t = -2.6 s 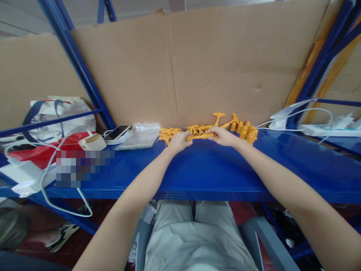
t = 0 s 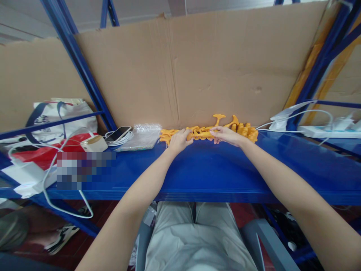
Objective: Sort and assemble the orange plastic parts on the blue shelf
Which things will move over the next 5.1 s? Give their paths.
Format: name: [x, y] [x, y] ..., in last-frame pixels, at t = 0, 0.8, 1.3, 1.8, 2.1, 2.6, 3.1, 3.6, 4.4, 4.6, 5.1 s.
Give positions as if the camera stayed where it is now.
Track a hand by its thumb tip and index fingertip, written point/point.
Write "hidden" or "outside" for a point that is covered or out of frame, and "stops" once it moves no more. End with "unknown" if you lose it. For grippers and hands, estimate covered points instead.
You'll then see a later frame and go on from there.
orange T-handle corkscrew: [191, 136] [190, 135] [192, 135] [195, 135] [193, 136] [195, 136] [195, 137] [194, 137] [190, 133] [194, 131] [198, 126]
orange plastic corkscrew sleeve: [206, 135] [206, 134] [209, 133] [210, 135] [209, 133] [211, 134] [211, 137] [211, 135] [203, 133] [206, 131] [211, 128]
left hand: [191, 138]/[191, 133] [193, 137]/[190, 133] [196, 136]/[192, 134] [197, 138]/[193, 134] [198, 137]/[194, 135] [199, 138]/[196, 134] [200, 139]/[196, 135] [200, 139]/[196, 136] [188, 135]/[190, 128] [175, 134]/[182, 131] [176, 143]/[184, 143]
right hand: [207, 132]/[209, 133] [205, 131]/[209, 136] [209, 125]/[210, 132] [213, 125]/[213, 134] [209, 124]/[211, 135] [213, 126]/[212, 134] [209, 126]/[212, 137] [213, 125]/[213, 134] [202, 134]/[205, 134] [206, 131]/[209, 129] [207, 128]/[213, 126]

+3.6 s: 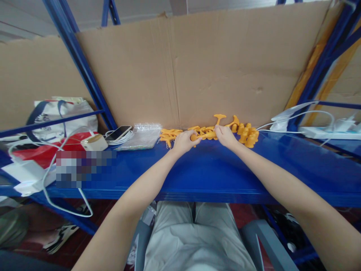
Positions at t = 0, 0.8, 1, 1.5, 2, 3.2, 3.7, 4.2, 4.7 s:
orange T-handle corkscrew: [195, 137] [190, 133] [194, 130] [198, 126] [199, 124] [189, 129] [189, 129] [184, 128] [188, 129]
orange plastic corkscrew sleeve: [211, 135] [204, 133] [207, 131] [211, 128] [212, 127] [191, 134] [189, 134] [185, 134] [184, 135]
left hand: [200, 139]/[196, 135] [188, 134]/[191, 128] [175, 133]/[183, 131] [176, 143]/[184, 143] [175, 142]/[176, 140] [177, 141]/[181, 140] [173, 131]/[177, 131] [173, 130]/[176, 126] [176, 132]/[178, 124]
right hand: [213, 125]/[214, 134] [203, 134]/[205, 134] [206, 131]/[210, 129] [207, 128]/[213, 126] [206, 129]/[210, 125] [192, 136]/[189, 132] [192, 136]/[190, 131] [185, 136]/[182, 131] [187, 136]/[184, 134]

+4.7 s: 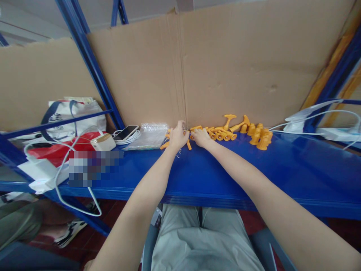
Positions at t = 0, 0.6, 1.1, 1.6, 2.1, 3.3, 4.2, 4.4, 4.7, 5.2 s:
orange T-handle corkscrew: [187, 141] [188, 141] [188, 141] [189, 142] [188, 143] [190, 136] [191, 132] [189, 133] [187, 132] [191, 133]
orange plastic corkscrew sleeve: [255, 139] [255, 139] [255, 139] [255, 139] [255, 139] [255, 139] [252, 140] [249, 141] [244, 142] [234, 141]
left hand: [184, 132]/[186, 124] [190, 134]/[189, 133] [187, 135]/[187, 136] [189, 140]/[188, 141] [189, 139]/[188, 141] [192, 140]/[196, 135] [193, 133]/[193, 132] [191, 131]/[192, 126] [190, 130]/[190, 128] [194, 132]/[192, 134]
right hand: [194, 136]/[191, 134] [194, 138]/[192, 134] [195, 138]/[192, 132] [231, 129]/[230, 125] [255, 132]/[256, 132] [254, 135]/[254, 134] [247, 137]/[252, 135] [243, 137]/[248, 136] [236, 139]/[242, 136] [229, 145]/[231, 142]

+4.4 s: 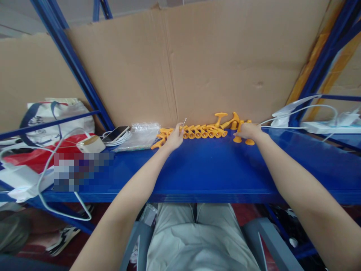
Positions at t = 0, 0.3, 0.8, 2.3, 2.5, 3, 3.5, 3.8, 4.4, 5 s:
orange T-handle corkscrew: [180, 131] [179, 131] [182, 132] [185, 137] stops
orange plastic corkscrew sleeve: [239, 137] [233, 138] [224, 138] [211, 135] [207, 136] [206, 135] stops
left hand: [183, 129]/[183, 124] [181, 128]/[181, 127] [185, 131]/[184, 132] [186, 139]/[187, 135] [188, 140]/[189, 136] [188, 139]/[189, 134] [191, 138]/[188, 134] stops
right hand: [234, 134]/[239, 132] [227, 136]/[233, 132] [220, 142]/[222, 139] [210, 139]/[207, 135] [206, 139]/[202, 135] [204, 138]/[200, 131] [205, 132]/[207, 138] [205, 136]/[204, 133] [205, 133]/[206, 136] [205, 135]/[208, 138]

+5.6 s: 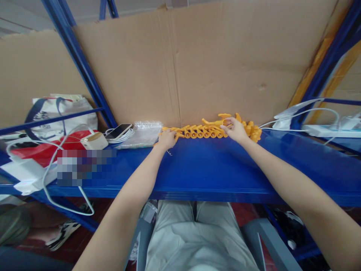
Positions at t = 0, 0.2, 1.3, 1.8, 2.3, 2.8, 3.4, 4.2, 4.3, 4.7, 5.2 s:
orange T-handle corkscrew: [207, 122] [206, 124] [182, 126] [182, 127] [186, 126] [186, 127] [186, 127] [186, 127] [186, 127] [186, 127] hidden
orange plastic corkscrew sleeve: [222, 123] [220, 124] [187, 133] stops
orange T-handle corkscrew: hidden hidden hidden hidden hidden hidden [167, 131] [170, 123] [171, 121] [174, 126] [176, 129]
orange plastic corkscrew sleeve: hidden hidden hidden hidden hidden hidden hidden hidden [253, 130] [233, 140] [219, 138]
left hand: [174, 136]/[177, 134] [176, 137]/[179, 134] [174, 141]/[176, 135] [172, 141]/[176, 136] [171, 139]/[176, 136] [171, 138]/[174, 136] [171, 135]/[172, 135] [177, 133]/[175, 121] [175, 130]/[176, 122] [175, 124]/[177, 124] [177, 128]/[182, 124]
right hand: [219, 125]/[221, 120] [218, 127]/[218, 121] [183, 129]/[182, 124] [185, 130]/[183, 127] [191, 132]/[189, 128] [189, 134]/[190, 127] [208, 125]/[208, 121] [246, 130]/[250, 131] [245, 134]/[249, 134] [228, 142]/[232, 141] [218, 143]/[216, 141]

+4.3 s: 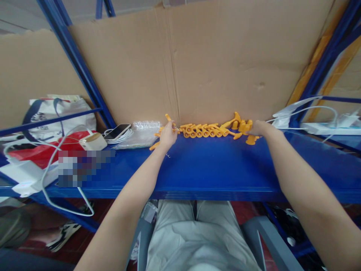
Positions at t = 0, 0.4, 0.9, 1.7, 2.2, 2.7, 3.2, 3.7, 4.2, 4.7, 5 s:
orange T-handle corkscrew: [170, 121] [172, 126] [175, 128] [190, 134] [194, 136] [192, 133] [192, 137] stops
orange plastic corkscrew sleeve: [252, 129] [233, 139] [219, 137] [214, 136] [207, 137] [207, 136] [209, 135] [207, 133] [207, 133] [206, 135] [207, 132]
left hand: [174, 130]/[175, 122] [174, 124]/[176, 123] [176, 127]/[181, 123] [190, 138]/[193, 137] [196, 139]/[196, 137] [193, 135]/[193, 129] [194, 139]/[193, 132] [192, 137]/[190, 134] stops
right hand: [244, 132]/[248, 133] [227, 141]/[231, 140] [217, 142]/[215, 140] [213, 140]/[211, 137] [207, 139]/[200, 135] [206, 139]/[201, 135] [208, 138]/[202, 132] [210, 134]/[205, 128] [207, 136]/[207, 130] [206, 133]/[210, 139] [206, 137]/[206, 132]

